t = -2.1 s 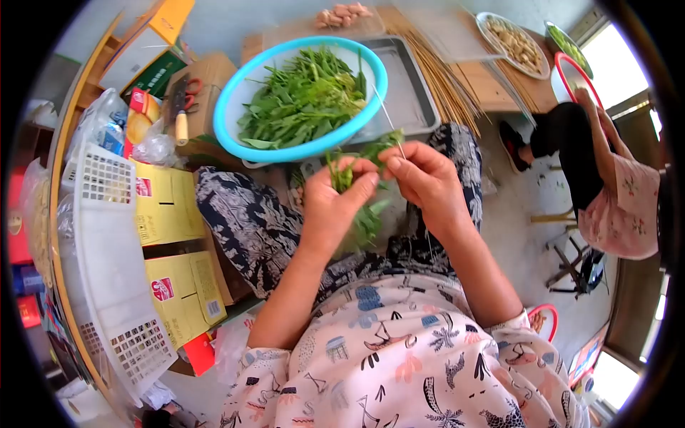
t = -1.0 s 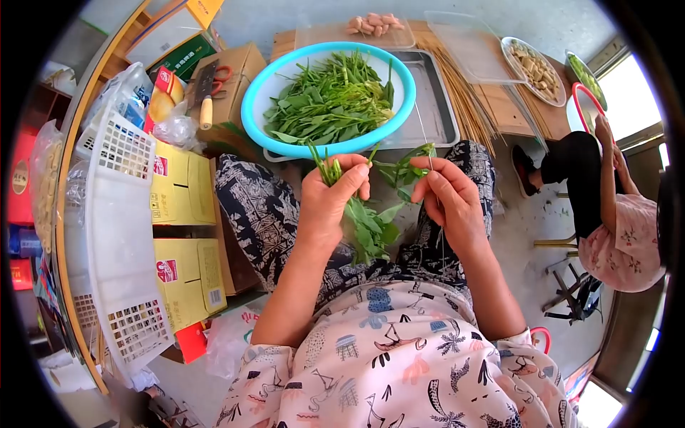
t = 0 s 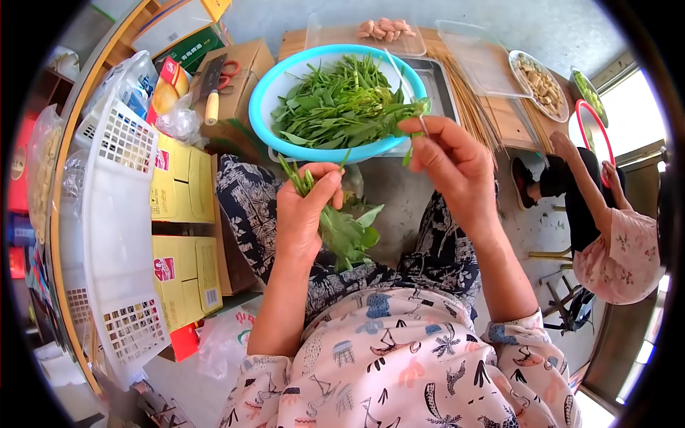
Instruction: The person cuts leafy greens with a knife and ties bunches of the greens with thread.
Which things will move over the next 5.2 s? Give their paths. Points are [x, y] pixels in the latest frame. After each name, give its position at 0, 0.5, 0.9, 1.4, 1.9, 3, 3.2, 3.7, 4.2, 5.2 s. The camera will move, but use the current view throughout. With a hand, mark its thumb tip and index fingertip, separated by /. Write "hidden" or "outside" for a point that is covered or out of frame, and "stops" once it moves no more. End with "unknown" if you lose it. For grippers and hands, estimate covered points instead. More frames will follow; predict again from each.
cleaver with pale wooden handle: [212, 88] [212, 88] [212, 88] [212, 88] [212, 88] [212, 88] [212, 88] [212, 88] [212, 88] [215, 44]
bunch of leafy greens: [336, 219] [360, 222] [370, 225] [356, 218] [357, 212] [331, 223] [327, 225] [310, 219] [312, 214] [347, 223]
thin metal skewer threaded with greens: [413, 109] [395, 145] [405, 145] [409, 141] [399, 147] [378, 104] [378, 82] stops
left hand: [335, 175]/[339, 172] [375, 183]/[376, 178] [385, 185]/[385, 182] [377, 187]/[374, 184] [381, 190]/[379, 187] [342, 191]/[342, 185] [335, 186]/[336, 183] [307, 175]/[309, 173] [302, 174]/[306, 173] [348, 184]/[352, 184]
right hand: [418, 143]/[404, 134] [400, 180]/[402, 166] [400, 180]/[400, 178] [399, 179]/[395, 172] [398, 185]/[398, 174] [351, 128]/[356, 128] [327, 124]/[337, 123] [303, 108]/[319, 99] [221, 107]/[224, 108] [237, 72]/[235, 81]

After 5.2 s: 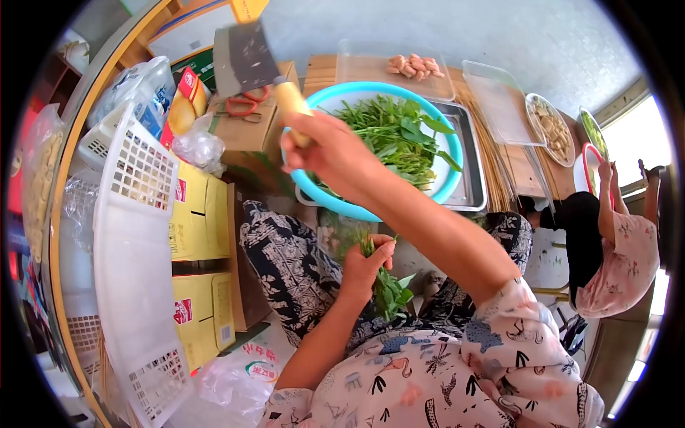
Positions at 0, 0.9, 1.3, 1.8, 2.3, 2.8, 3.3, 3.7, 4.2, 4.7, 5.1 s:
cleaver with pale wooden handle: [262, 73] [498, 249] [485, 269] [478, 270] [489, 261] [490, 267] [474, 269] [507, 223] [475, 156] [464, 144] [457, 156]
bunch of leafy greens: [385, 282] [438, 258] [459, 287] [460, 297] [456, 274] [454, 283] [452, 292] [443, 292] [419, 307] [408, 307] [412, 305]
left hand: [390, 245]/[392, 243] [454, 227]/[452, 226] [471, 237]/[469, 234] [463, 245]/[466, 237] [472, 252]/[468, 241] [468, 245]/[465, 241] [462, 247]/[462, 249] [453, 249]/[453, 245] [431, 270]/[431, 263] [413, 269]/[414, 262] [419, 263]/[418, 258]
right hand: [294, 119]/[288, 127] [503, 295]/[503, 279] [505, 293]/[513, 271] [505, 292]/[508, 270] [509, 292]/[509, 275] [506, 298]/[511, 279] [496, 300]/[502, 276] [510, 269]/[513, 247] [481, 188]/[483, 180] [459, 174]/[459, 166] [461, 180]/[458, 171]

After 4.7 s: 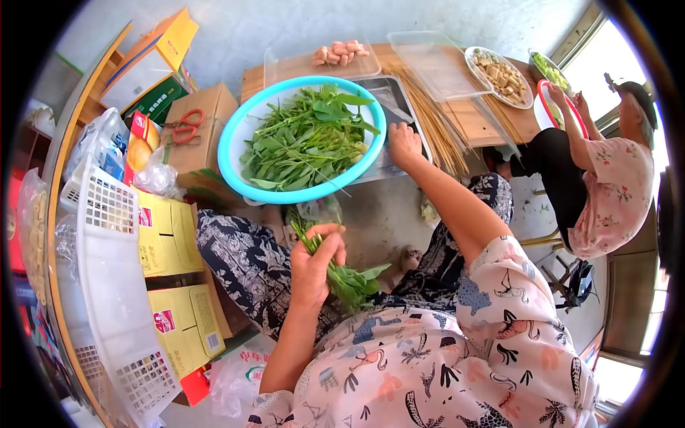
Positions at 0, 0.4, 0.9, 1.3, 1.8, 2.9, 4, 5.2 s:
cleaver with pale wooden handle: [394, 110] [392, 124] [392, 143] stops
bunch of leafy greens: [342, 276] [347, 273] [348, 272] [356, 276] [347, 276] [305, 290] [327, 262] [327, 264]
thin metal skewer threaded with greens: [334, 111] [334, 111] [334, 111] [334, 111] [334, 111] [328, 120] [374, 234] hidden
left hand: [336, 236]/[340, 230] [341, 229]/[344, 225] [342, 225]/[346, 222] [357, 231]/[359, 226] [349, 232]/[353, 230] [296, 250]/[299, 244] [322, 212]/[324, 204] [320, 214]/[329, 209]
right hand: [396, 140]/[395, 133] [400, 146]/[396, 138] [408, 155]/[405, 145] [368, 231]/[355, 216] [363, 222]/[364, 216] [295, 146]/[296, 138] [404, 253]/[392, 249] unknown

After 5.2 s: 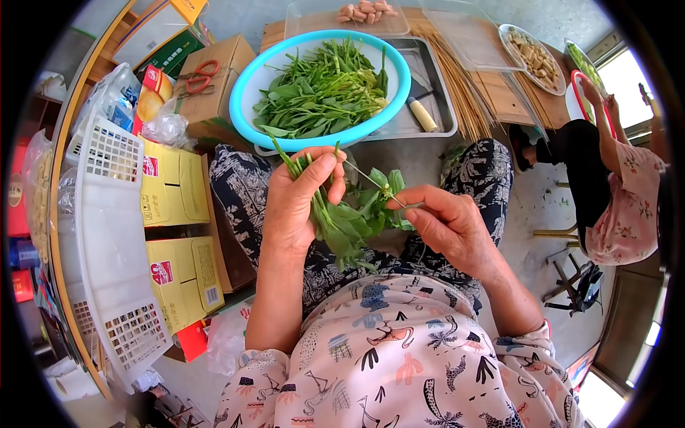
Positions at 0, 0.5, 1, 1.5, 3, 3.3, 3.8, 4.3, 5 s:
bunch of leafy greens: [332, 216] [332, 217] [333, 216] [335, 214] [335, 224] [344, 223] [362, 214] [356, 216] [343, 213]
thin metal skewer threaded with greens: hidden [388, 193] [391, 194] [393, 196] [389, 201] [389, 190] [391, 150] [405, 140] [389, 131]
left hand: [329, 158]/[340, 154] [334, 159]/[342, 155] [337, 160]/[345, 157] [341, 162]/[345, 157] [358, 188]/[362, 185] [376, 188]/[375, 182] [396, 202]/[392, 184] [383, 196]/[387, 183] [365, 183]/[364, 172]

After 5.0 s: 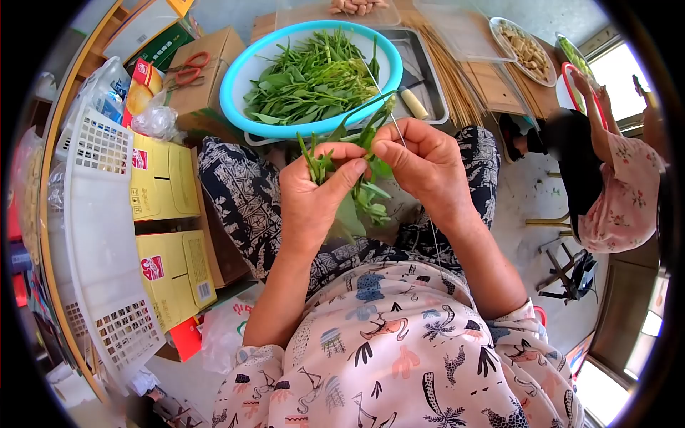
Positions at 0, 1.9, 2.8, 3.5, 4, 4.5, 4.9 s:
bunch of leafy greens: [338, 195] [332, 197] [324, 201] [322, 205] [340, 209] [352, 185] [359, 181]
thin metal skewer threaded with greens: [385, 109] [385, 176] [386, 183] [384, 185] [385, 179] [404, 127] [409, 122]
left hand: [360, 163]/[359, 152] [334, 139]/[342, 135] [336, 151]/[341, 147] [334, 153]/[339, 151] [364, 168]/[367, 164] [378, 164]/[373, 158] [389, 172]/[382, 166]
right hand: [381, 144]/[378, 146] [404, 196]/[395, 199] [406, 200]/[393, 213] [400, 199]/[382, 216] [398, 189]/[380, 208] [396, 164]/[395, 152] [402, 155]/[397, 153]

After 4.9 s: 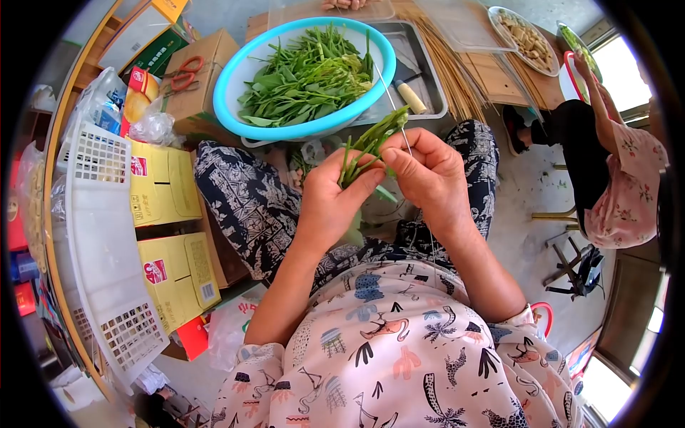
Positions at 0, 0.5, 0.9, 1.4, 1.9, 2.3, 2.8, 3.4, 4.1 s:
bunch of leafy greens: [349, 182] [305, 190] [345, 196] [333, 197] stops
thin metal skewer threaded with greens: [396, 120] [417, 114] [397, 118] [390, 173] stops
left hand: [378, 172]/[372, 166] [282, 143]/[304, 142] [372, 163]/[372, 155] [339, 144]/[340, 138] [336, 142]/[340, 137] [337, 142]/[339, 136] [339, 146]/[339, 140] stops
right hand: [390, 155]/[385, 152] [410, 142]/[406, 144] [390, 152]/[383, 152] [405, 197]/[390, 203] [406, 201]/[391, 204] stops

